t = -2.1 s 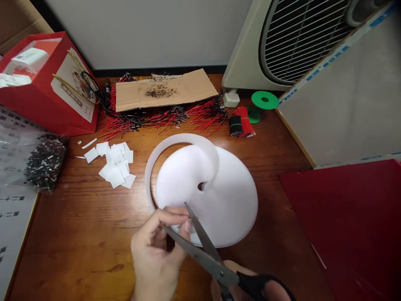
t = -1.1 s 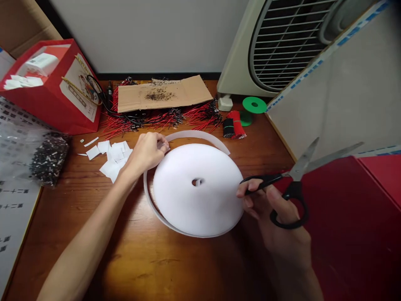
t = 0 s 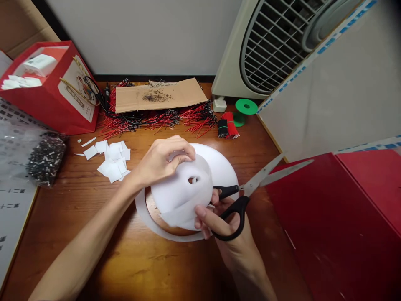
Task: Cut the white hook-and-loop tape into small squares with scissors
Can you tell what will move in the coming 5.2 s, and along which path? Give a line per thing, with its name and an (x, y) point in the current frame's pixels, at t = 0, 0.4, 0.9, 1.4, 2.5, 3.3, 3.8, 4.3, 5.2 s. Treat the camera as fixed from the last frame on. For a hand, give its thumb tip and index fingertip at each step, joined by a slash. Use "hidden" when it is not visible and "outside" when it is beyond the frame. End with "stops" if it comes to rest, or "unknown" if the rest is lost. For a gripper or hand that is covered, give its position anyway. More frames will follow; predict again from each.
black-handled scissors: (248, 189) (253, 189) (246, 193) (247, 196) (242, 197) (238, 193) hidden hidden (183, 220)
small white tape square: hidden (183, 195) (178, 192) (177, 192) (180, 189) (178, 191) (161, 183) (168, 188) (169, 187)
left hand: (188, 155)/(193, 163) (188, 194)/(175, 174) (179, 182)/(172, 181) (171, 180)/(168, 185) (183, 185)/(183, 186) (189, 188)/(182, 205) (170, 178)/(169, 188) (180, 182)/(177, 190) (180, 179)/(177, 196)
right hand: (194, 202)/(213, 202) (203, 185)/(218, 190) (195, 190)/(212, 194) (195, 190)/(212, 194) (188, 193)/(206, 195) (187, 194)/(202, 197) unknown

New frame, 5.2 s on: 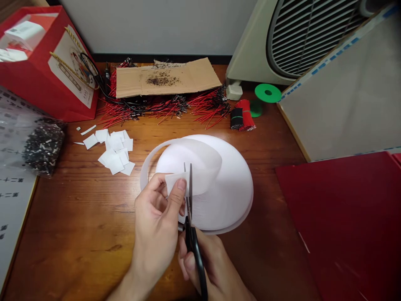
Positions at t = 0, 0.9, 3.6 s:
left hand: (189, 176)/(184, 195) (187, 176)/(186, 194) (180, 174)/(182, 158)

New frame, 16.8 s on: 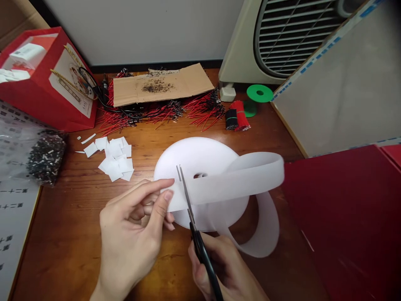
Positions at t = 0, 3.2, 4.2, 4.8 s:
black-handled scissors: (192, 221) hidden (280, 178) (282, 176)
left hand: (174, 194)/(178, 185) (202, 208)/(215, 211) (237, 217)/(254, 223) (242, 220)/(258, 225)

